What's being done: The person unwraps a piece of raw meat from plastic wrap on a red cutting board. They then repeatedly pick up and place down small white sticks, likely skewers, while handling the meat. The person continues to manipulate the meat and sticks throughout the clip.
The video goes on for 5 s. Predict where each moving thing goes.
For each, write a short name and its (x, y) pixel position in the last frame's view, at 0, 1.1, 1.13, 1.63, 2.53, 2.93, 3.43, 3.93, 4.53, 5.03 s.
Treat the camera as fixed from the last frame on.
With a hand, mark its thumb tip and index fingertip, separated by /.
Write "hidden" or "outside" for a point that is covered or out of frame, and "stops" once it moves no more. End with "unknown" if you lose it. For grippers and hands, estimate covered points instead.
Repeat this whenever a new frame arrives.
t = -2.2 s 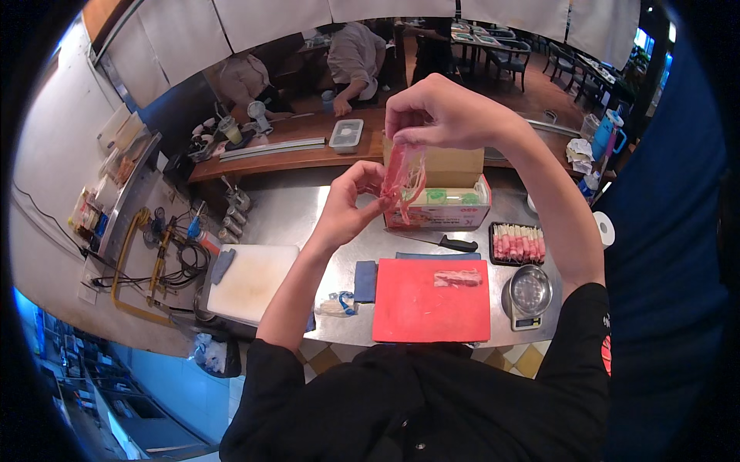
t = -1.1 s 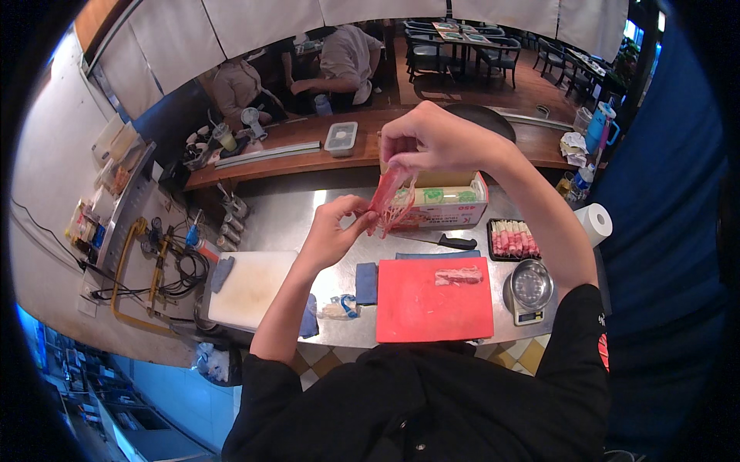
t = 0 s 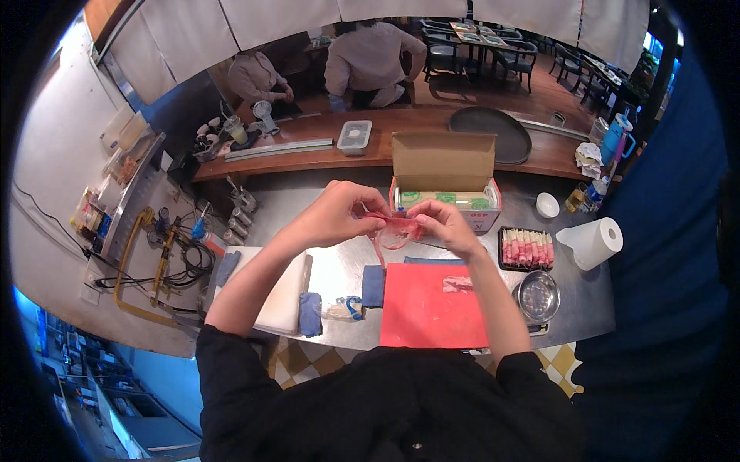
thin raw meat slice: (394, 228) (348, 249) (348, 249) (354, 220) (390, 230) (398, 214) (398, 213) (402, 220) (398, 223) (407, 230)
left hand: (381, 225)/(386, 217) (328, 240)/(332, 235) (327, 240)/(331, 235) (343, 244)/(346, 234) (392, 247)/(393, 216) (414, 227)/(414, 221) (414, 222)/(414, 215) (408, 215)/(412, 212) (403, 217)/(408, 217) (408, 236)/(417, 233)
right hand: (417, 218)/(409, 214) (366, 245)/(359, 245) (366, 245)/(358, 246) (360, 208)/(354, 200) (386, 216)/(391, 202) (398, 195)/(403, 186) (401, 195)/(403, 186) (412, 196)/(415, 190) (410, 212)/(411, 210) (411, 214)/(408, 210)

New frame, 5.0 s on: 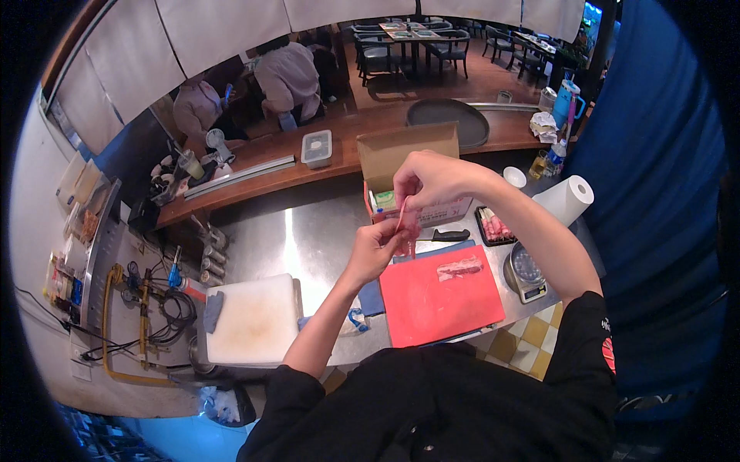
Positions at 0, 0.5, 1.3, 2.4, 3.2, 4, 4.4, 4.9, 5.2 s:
thin raw meat slice: (406, 225) (418, 265) (420, 307) (419, 317) (418, 315) (422, 301) stops
left hand: (406, 232)/(414, 227) (397, 285)/(401, 277) (403, 354)/(402, 346) (409, 296)/(406, 292) (409, 286)/(406, 280) (359, 334)/(355, 330) stops
right hand: (410, 208)/(405, 205) (421, 252)/(420, 252) (429, 336)/(428, 332) (419, 291)/(417, 285) (421, 285)/(417, 281) (370, 325)/(365, 317) stops

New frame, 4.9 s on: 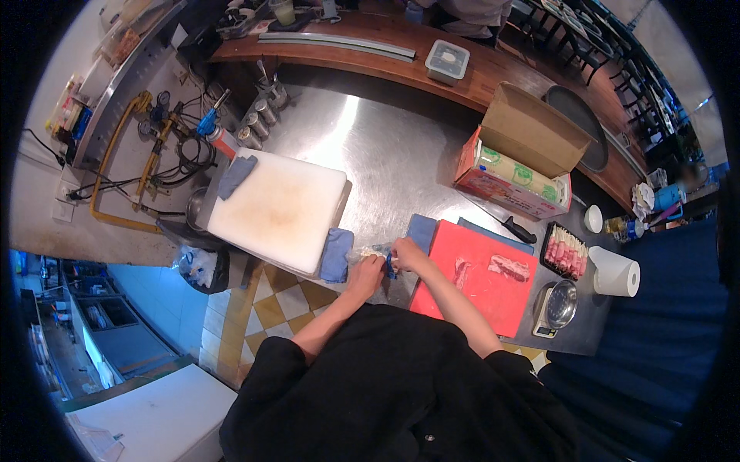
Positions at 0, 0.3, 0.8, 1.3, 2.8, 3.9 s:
clear and blue enoki mushroom bag: (373, 255) (374, 254) (372, 255) (375, 254) (386, 261) (386, 266)
left hand: (381, 273)/(381, 265) (382, 273)/(381, 266) (379, 272)/(380, 267) (381, 270)/(380, 265) (390, 255)/(389, 250) (386, 261)/(388, 253)

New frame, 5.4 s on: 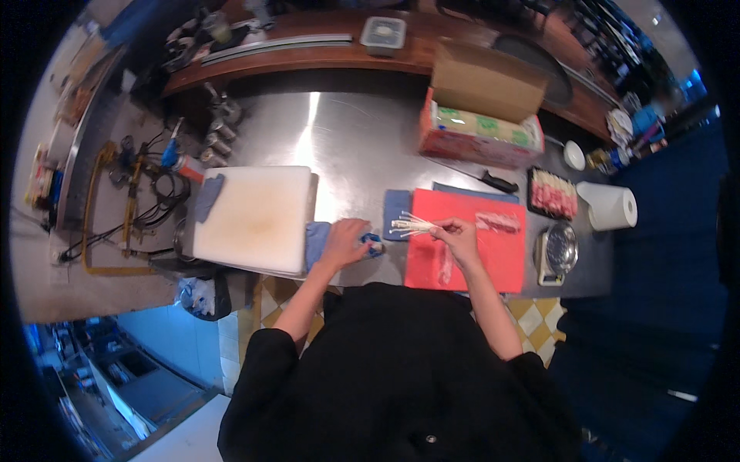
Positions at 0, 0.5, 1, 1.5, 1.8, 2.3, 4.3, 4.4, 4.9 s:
bunch of white enoki mushrooms: (416, 225) (440, 268) (436, 268) (425, 271) stops
small bunch of white enoki mushrooms: hidden hidden hidden hidden hidden hidden (372, 236) (373, 236) (398, 220)
left hand: (370, 241)/(367, 225) (429, 277)/(434, 263) (420, 273)/(423, 265) (370, 267)/(365, 258) (369, 256)/(366, 250) (370, 256)/(369, 252) (379, 253)/(372, 244) stops
right hand: (432, 229)/(432, 226) (440, 271)/(442, 267) (443, 275)/(444, 269) (401, 251)/(399, 245) (374, 244)/(372, 238) (372, 237)/(373, 233) (379, 233)/(379, 229) (379, 233)/(378, 229) (409, 219)/(410, 215)

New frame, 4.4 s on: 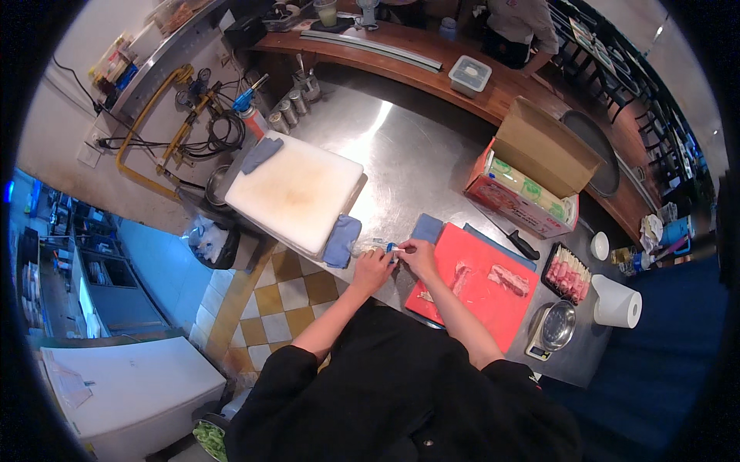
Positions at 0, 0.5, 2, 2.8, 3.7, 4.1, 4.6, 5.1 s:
bunch of white enoki mushrooms: (427, 297) (427, 297) (450, 301) (448, 302) (451, 303) (447, 300) stops
small bunch of white enoki mushrooms: (394, 251) (423, 244) hidden hidden hidden hidden hidden hidden
left hand: (394, 267)/(391, 257) (392, 266)/(387, 258) (438, 305)/(441, 301) (438, 306)/(443, 301) (444, 300)/(444, 294) (446, 294)/(448, 289) (439, 304)/(441, 297) (440, 295)/(437, 291)
right hand: (400, 250)/(401, 246) (433, 247)/(435, 244) (446, 310)/(449, 306) (447, 307)/(453, 304) (452, 308)/(456, 299) (449, 308)/(451, 303) (448, 305)/(450, 301) (449, 300)/(450, 297)

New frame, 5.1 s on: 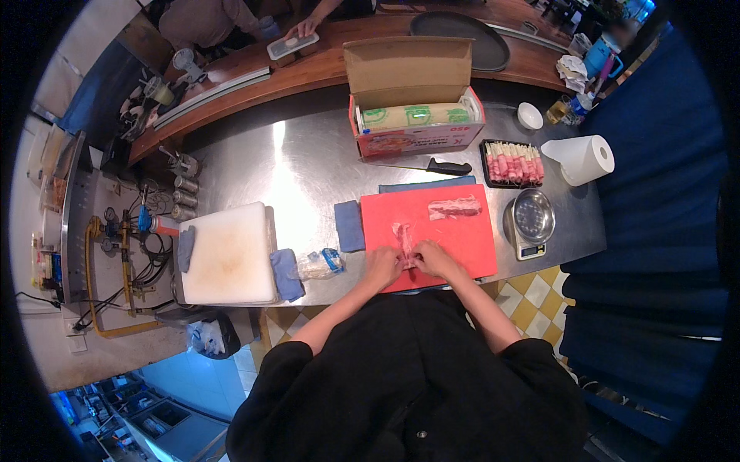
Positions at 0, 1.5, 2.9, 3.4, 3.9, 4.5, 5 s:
bunch of white enoki mushrooms: (407, 263) (415, 261) (404, 256) (408, 257) (400, 251) stops
left hand: (403, 262)/(398, 260) (410, 260)/(406, 253) (401, 255)/(398, 251) (402, 262)/(400, 255) (398, 253)/(397, 249) (402, 257)/(400, 249) (399, 250)/(395, 244)

